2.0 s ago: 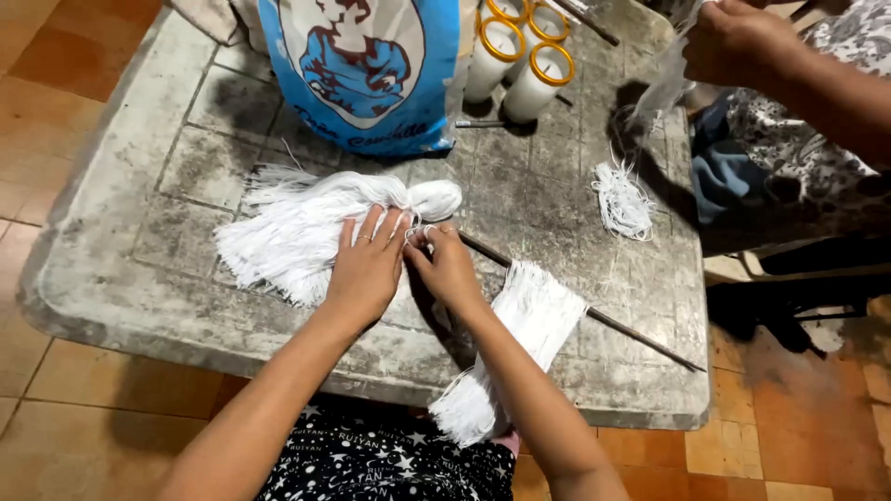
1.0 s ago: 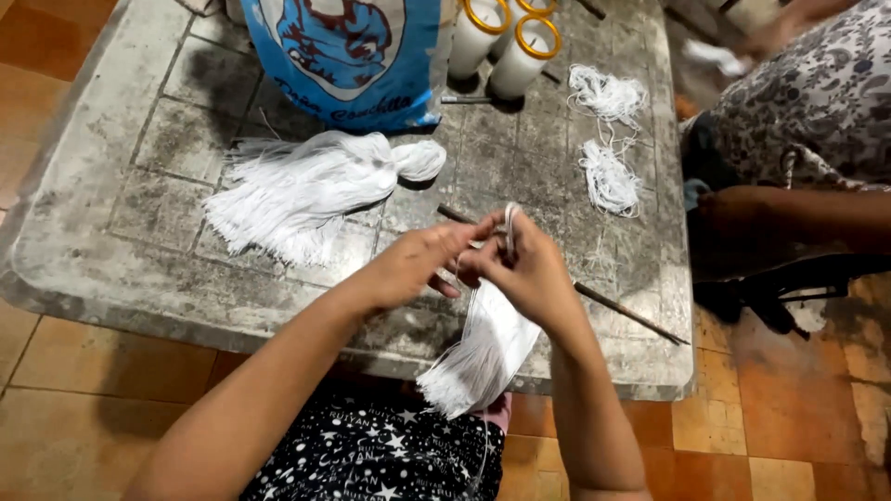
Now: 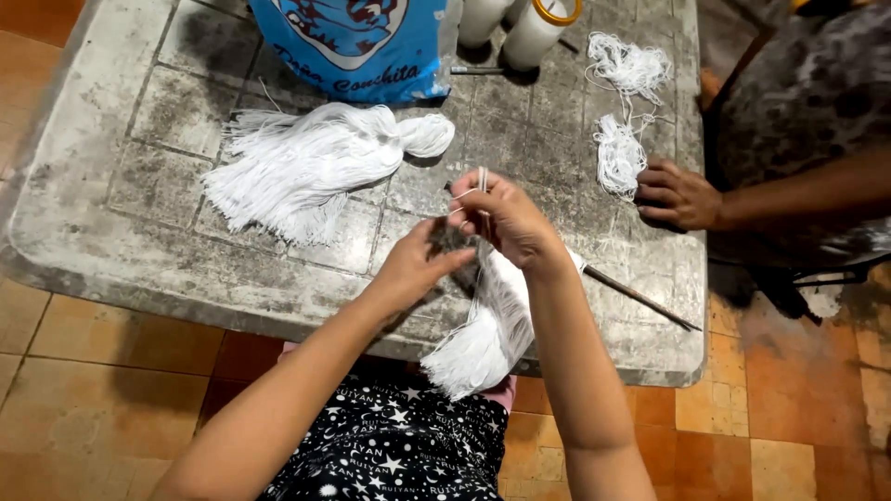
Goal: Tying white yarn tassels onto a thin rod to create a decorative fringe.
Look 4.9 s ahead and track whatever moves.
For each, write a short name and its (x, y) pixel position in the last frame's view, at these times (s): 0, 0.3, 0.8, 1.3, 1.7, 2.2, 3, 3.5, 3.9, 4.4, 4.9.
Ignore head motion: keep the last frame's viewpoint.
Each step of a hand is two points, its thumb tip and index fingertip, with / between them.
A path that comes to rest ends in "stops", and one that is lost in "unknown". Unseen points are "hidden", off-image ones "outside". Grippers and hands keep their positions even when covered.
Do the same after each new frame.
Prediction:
small bunch of white yarn strands: (473, 209) (500, 200) (479, 245) (472, 229) (615, 175) outside outside outside outside outside outside
left hand: (481, 267)/(461, 234) (422, 232)/(425, 253) (346, 251)/(350, 243) (458, 233)/(446, 228) (571, 107)/(565, 105) outside outside unknown
right hand: (454, 199)/(458, 189) (544, 170)/(552, 169) (598, 212)/(601, 200) (450, 238)/(452, 236) (606, 169)/(588, 170) outside outside outside outside outside outside

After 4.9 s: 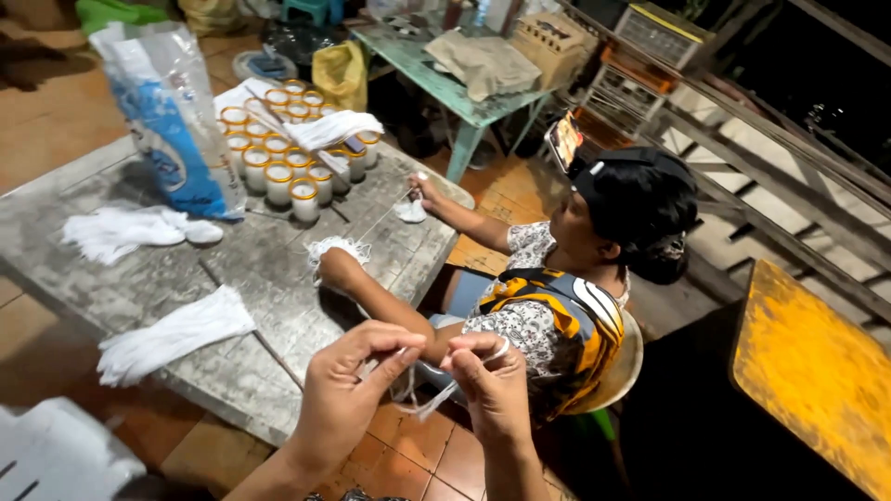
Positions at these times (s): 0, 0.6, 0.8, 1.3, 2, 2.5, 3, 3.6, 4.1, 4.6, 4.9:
small bunch of white yarn strands: (434, 376) (365, 387) (344, 368) (372, 357) (486, 284) (484, 256) (475, 247) (379, 222) (191, 275) (147, 285) (154, 237)
left hand: (413, 352)/(419, 346) (356, 365)/(342, 323) (326, 359)/(311, 327) (364, 343)/(357, 311) (484, 277)/(486, 255) (482, 254)/(481, 237) (475, 239)/(474, 225) (337, 279)/(343, 270) (111, 413)/(111, 396) outside (29, 238)/(22, 242)
right hand: (457, 355)/(456, 347) (381, 353)/(370, 344) (356, 348)/(342, 336) (377, 336)/(366, 330) (483, 282)/(482, 276) (481, 258)/(477, 255) (473, 248)/(471, 244) (415, 167)/(416, 173) (250, 162)/(263, 166) (266, 246)/(276, 245) (199, 242)/(214, 237)

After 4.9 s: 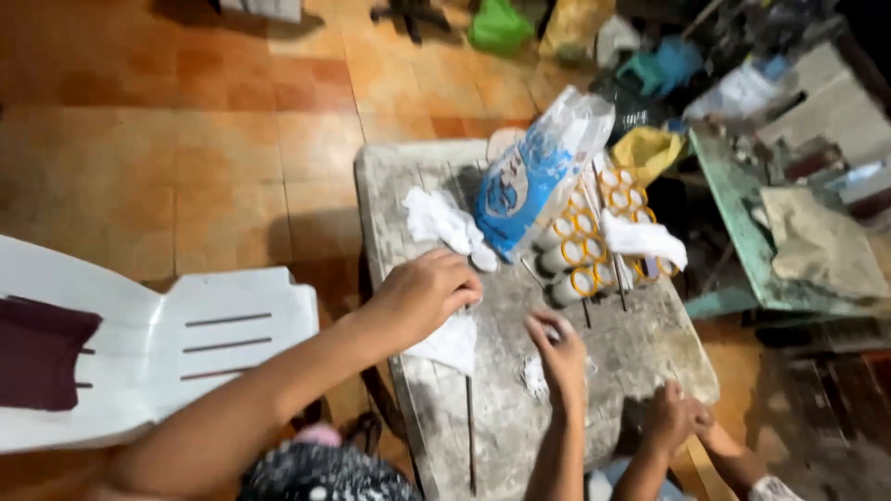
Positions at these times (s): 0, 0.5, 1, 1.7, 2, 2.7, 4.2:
small bunch of white yarn strands: (522, 317) (534, 246) (513, 223) (439, 269) (441, 275) (438, 275) (433, 260)
left hand: (481, 298)/(473, 296) (525, 245)/(516, 253) (516, 207)/(523, 215) (441, 257)/(445, 260) (418, 273)/(424, 270) (434, 261)/(440, 259) (437, 252)/(444, 251)
right hand: (527, 319)/(533, 315) (530, 243)/(535, 243) (520, 239)/(526, 239) (443, 275)/(446, 279) (446, 273)/(448, 278) (436, 279)/(434, 284) (427, 258)/(429, 261)

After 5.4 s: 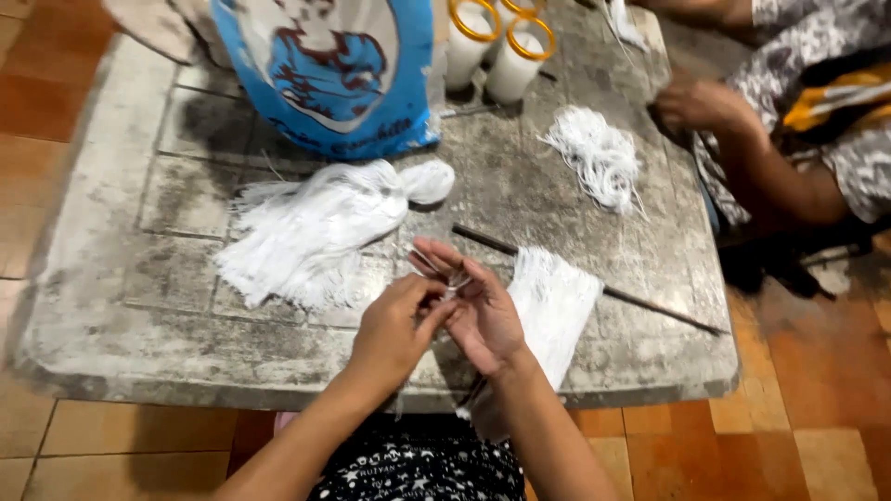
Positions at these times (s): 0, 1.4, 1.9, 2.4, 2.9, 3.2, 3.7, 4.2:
large knotted white yarn bundle: (323, 225) (311, 236) (306, 264) (289, 260) (287, 258) (291, 254) (299, 248) (299, 248)
left hand: (455, 307)/(447, 293) (409, 236)/(409, 212) (407, 274)/(411, 252) (403, 264)/(408, 253) (420, 256)/(412, 248) (414, 251)/(410, 249) (404, 248)/(403, 246) (413, 245)/(410, 242)
right hand: (470, 261)/(434, 243) (460, 249)/(461, 235) (453, 263)/(455, 248) (426, 257)/(423, 242) (429, 257)/(428, 232) (443, 260)/(436, 231) (415, 261)/(418, 249) (412, 262)/(412, 251)

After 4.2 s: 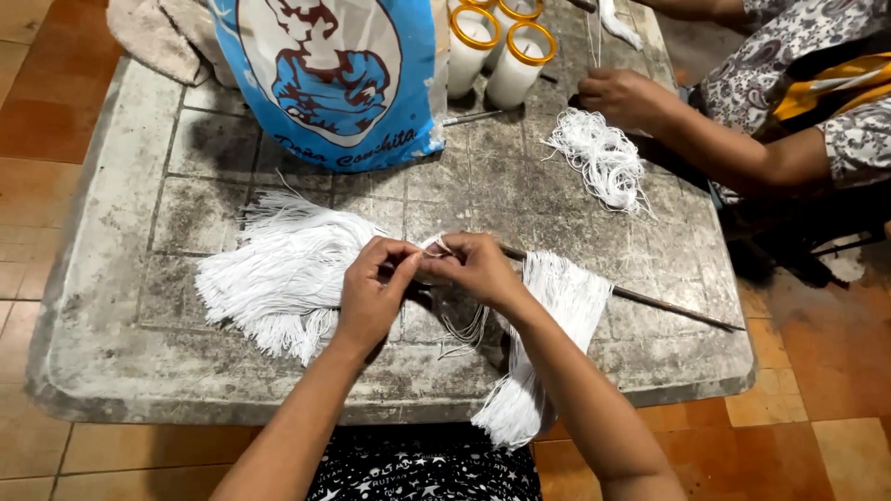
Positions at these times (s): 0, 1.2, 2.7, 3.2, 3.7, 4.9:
small bunch of white yarn strands: (457, 295) (496, 278) (474, 291) (490, 271) (481, 299) (494, 338)
left hand: (419, 256)/(417, 253) (380, 317)/(405, 289) (390, 286)/(418, 241) (364, 293)/(370, 295) (450, 309)/(453, 304) (501, 340)/(479, 315)
right hand: (419, 273)/(419, 261) (582, 245)/(588, 239) (442, 312)/(442, 298) (599, 252)/(598, 246) (442, 324)/(444, 306) (488, 303)/(496, 298)

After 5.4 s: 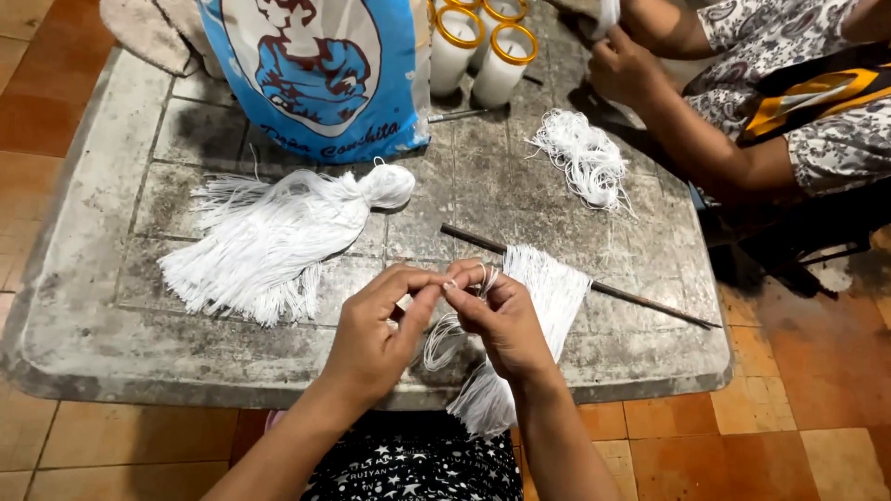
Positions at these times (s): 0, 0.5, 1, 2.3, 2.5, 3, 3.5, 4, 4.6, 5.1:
large knotted white yarn bundle: (278, 237) (278, 237) (278, 237) (278, 237) (278, 237) (278, 237) (273, 241) (276, 254) stops
small bunch of white yarn strands: (448, 313) (443, 318) (437, 323) (453, 315) (450, 318) (446, 323) (439, 278) (438, 276) (543, 226) (447, 318)
left hand: (437, 289)/(448, 284) (417, 280)/(421, 283) (426, 283)/(423, 287) (426, 287)/(422, 294) (419, 296)/(414, 297) (426, 317)/(446, 304) (374, 237)/(362, 195) (379, 270)/(379, 230) (375, 263)/(378, 224) (465, 296)/(471, 288)
right hand: (448, 289)/(454, 290) (452, 287)/(449, 293) (441, 293)/(436, 294) (455, 289)/(436, 281) (428, 303)/(430, 299) (449, 274)/(466, 219) (448, 205)/(432, 203) (417, 249)/(418, 220) (528, 215)/(498, 247) (443, 255)/(397, 245)

